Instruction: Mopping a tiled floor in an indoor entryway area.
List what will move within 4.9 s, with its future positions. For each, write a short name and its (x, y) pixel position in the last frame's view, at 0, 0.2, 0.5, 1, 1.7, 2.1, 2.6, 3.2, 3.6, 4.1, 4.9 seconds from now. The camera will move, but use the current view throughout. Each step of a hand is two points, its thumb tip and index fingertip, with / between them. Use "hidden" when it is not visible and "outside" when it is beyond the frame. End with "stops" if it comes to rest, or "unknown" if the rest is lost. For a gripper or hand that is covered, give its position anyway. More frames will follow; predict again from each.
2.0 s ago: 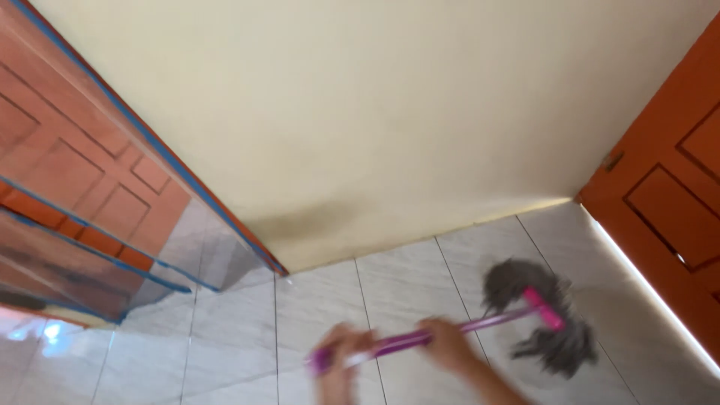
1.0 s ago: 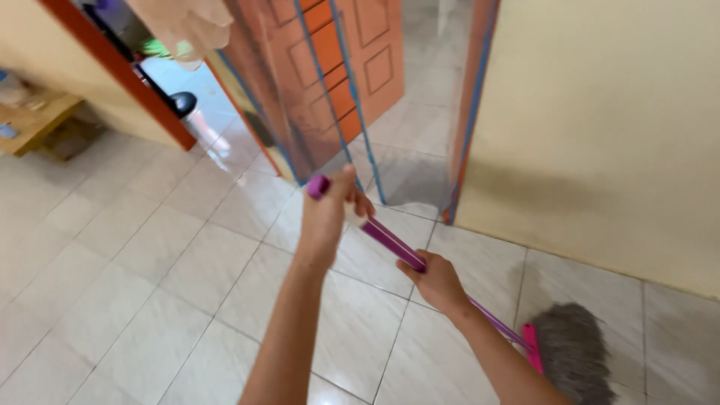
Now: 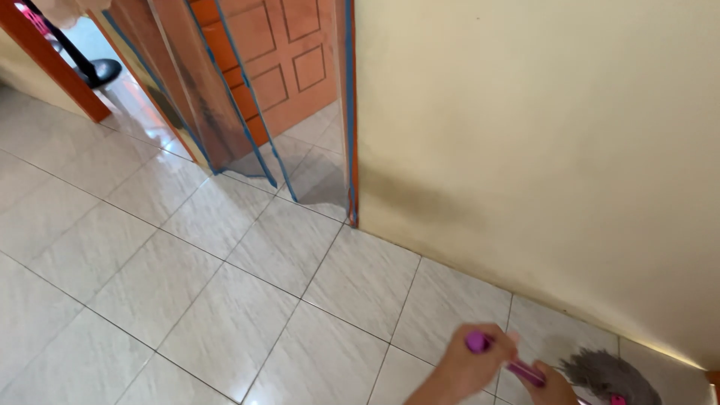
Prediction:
purple-handled mop with gray strings: (526, 373) (507, 376) (368, 339) (137, 277) (490, 315) (453, 310) (107, 217) (172, 236) (383, 335) (307, 343) (99, 333)
left hand: (507, 338)/(504, 355) (477, 336)/(473, 358) (251, 252)/(258, 277) outside (410, 266)/(412, 278) (366, 257)/(367, 272) outside outside (289, 254)/(289, 267) (176, 267)/(182, 290) outside
right hand: (513, 371)/(526, 377) (498, 374)/(510, 378) (331, 312)/(345, 316) (81, 266)/(106, 271) (449, 311)/(456, 310) (419, 308)/(426, 310) (79, 222)/(95, 225) (144, 216)/(160, 227) (350, 300)/(360, 303) (289, 315)/(301, 316) (93, 291)/(120, 299)

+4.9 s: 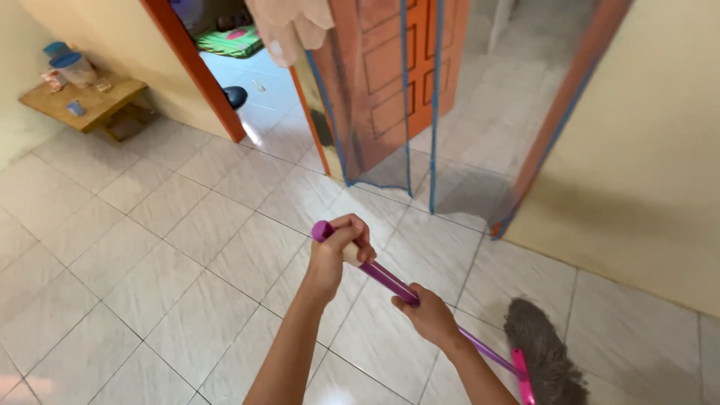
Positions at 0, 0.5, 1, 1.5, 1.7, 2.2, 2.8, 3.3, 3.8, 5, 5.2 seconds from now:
purple-handled mop with gray strings: (467, 336) outside outside (447, 365) (391, 356) (471, 384) outside outside (280, 315) (705, 377) (569, 335)
left hand: (358, 228)/(361, 242) (648, 327)/(652, 338) outside (329, 265)/(322, 302) (269, 257)/(258, 287) (348, 270)/(343, 298) (668, 395)/outside (401, 352)/(402, 386) (103, 258)/(99, 286) (618, 346)/(616, 356) (467, 286)/(473, 301)
right hand: (392, 298)/(408, 306) (617, 377)/(628, 384) outside (383, 333)/(399, 342) (332, 322)/(346, 329) (391, 337)/(403, 342) outside (459, 392)/(462, 390) (225, 309)/(236, 304) (619, 371)/(623, 369) (502, 325)/(508, 326)

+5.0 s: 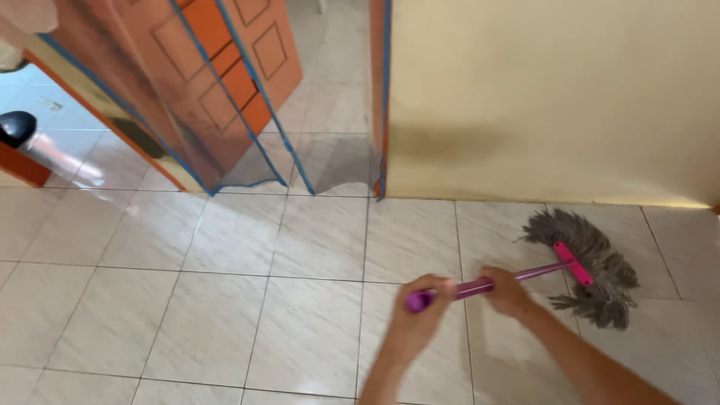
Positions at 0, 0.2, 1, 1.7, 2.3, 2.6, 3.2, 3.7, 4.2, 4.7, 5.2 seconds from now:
purple-handled mop with gray strings: (524, 275) (416, 288) (201, 307) (566, 256) (318, 347) (191, 393) (442, 361) outside (382, 377) (304, 393) outside
left hand: (449, 286)/(452, 295) (292, 291)/(306, 303) outside (493, 237)/(496, 248) (133, 342)/(141, 357) outside (271, 300)/(281, 306) outside (220, 291)/(220, 333) (128, 240)/(122, 272) (426, 397)/outside
right hand: (476, 290)/(478, 287) (371, 296)/(377, 294) (123, 310)/(156, 308) (501, 265)/(511, 265) (252, 357)/(274, 350) outside/(122, 404) (357, 346)/(374, 344) outside (322, 350)/(334, 352) (248, 321)/(269, 322) outside

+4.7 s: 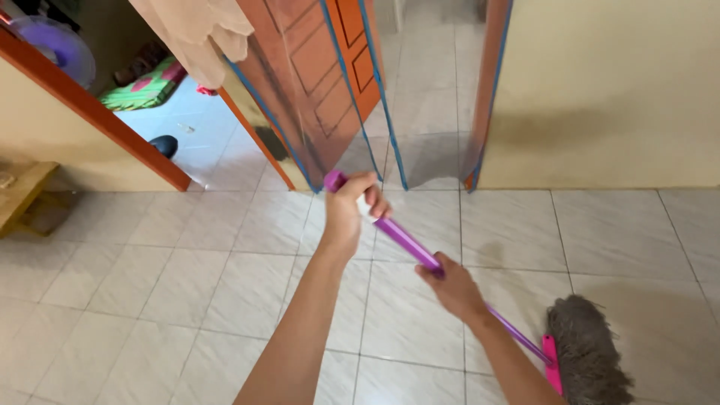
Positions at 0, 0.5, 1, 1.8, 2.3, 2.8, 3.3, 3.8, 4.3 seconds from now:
purple-handled mop with gray strings: (495, 315) outside outside (387, 354) outside outside outside outside outside
left hand: (369, 172)/(364, 196) (650, 301)/(636, 327) (593, 378)/(581, 404) (230, 223)/(223, 242) (519, 365)/(496, 371) outside (502, 351)/(487, 379) (358, 234)/(347, 261) outside
right hand: (416, 266)/(430, 272) (616, 359)/(634, 369) outside (312, 304)/(331, 314) outside outside outside (413, 328)/(425, 333) outside

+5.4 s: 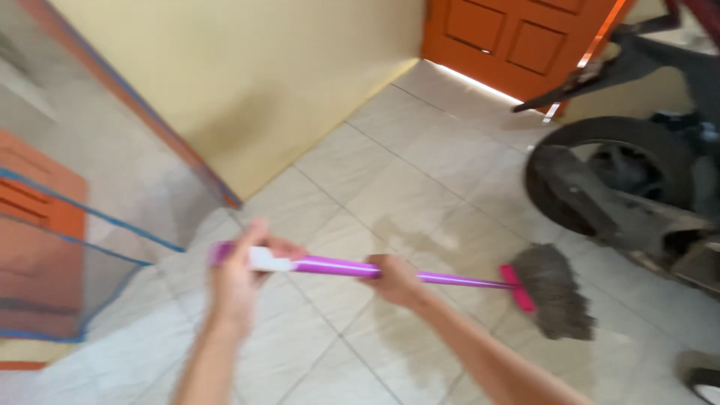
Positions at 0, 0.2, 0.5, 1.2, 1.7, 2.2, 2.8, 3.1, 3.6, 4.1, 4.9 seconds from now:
purple-handled mop with gray strings: (430, 277) (324, 291) (332, 281) outside (597, 294) (297, 319) (522, 273) (644, 282) (529, 288) (281, 323) (605, 297)
left hand: (258, 225)/(281, 254) (85, 252)/(105, 275) (62, 229)/(90, 259) (633, 226)/(644, 243) (489, 256)/(495, 271) (9, 285)/(35, 310) (384, 218)/(393, 237) (558, 267)/(564, 276) (413, 249)/(420, 269) (21, 274)/(44, 309) (506, 274)/(512, 291)
right hand: (360, 280)/(371, 278) (244, 296)/(264, 296) (244, 281)/(263, 285) (620, 276)/(628, 277) (519, 290)/(530, 293) (213, 324)/(236, 323) (437, 272)/(443, 270) (563, 289)/(568, 287) (462, 284)/(471, 284) (211, 316)/(230, 311) (524, 294)/(523, 291)

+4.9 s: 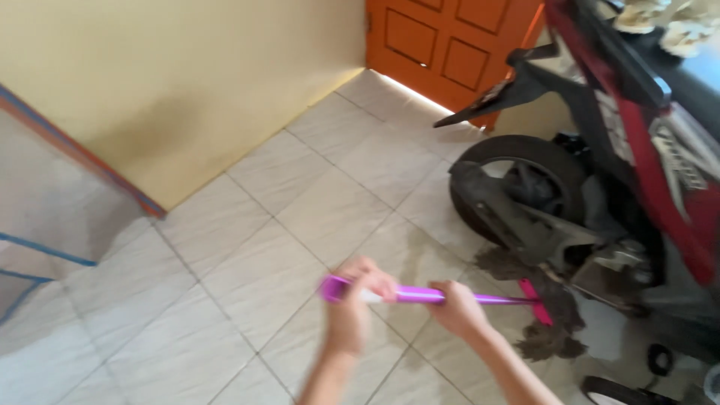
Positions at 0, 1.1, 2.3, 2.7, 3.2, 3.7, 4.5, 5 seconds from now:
purple-handled mop with gray strings: (484, 299) outside outside outside outside outside outside outside
left hand: (375, 277)/(379, 294) outside outside outside outside outside outside outside
right hand: (427, 298)/(427, 295) outside outside outside outside outside outside outside

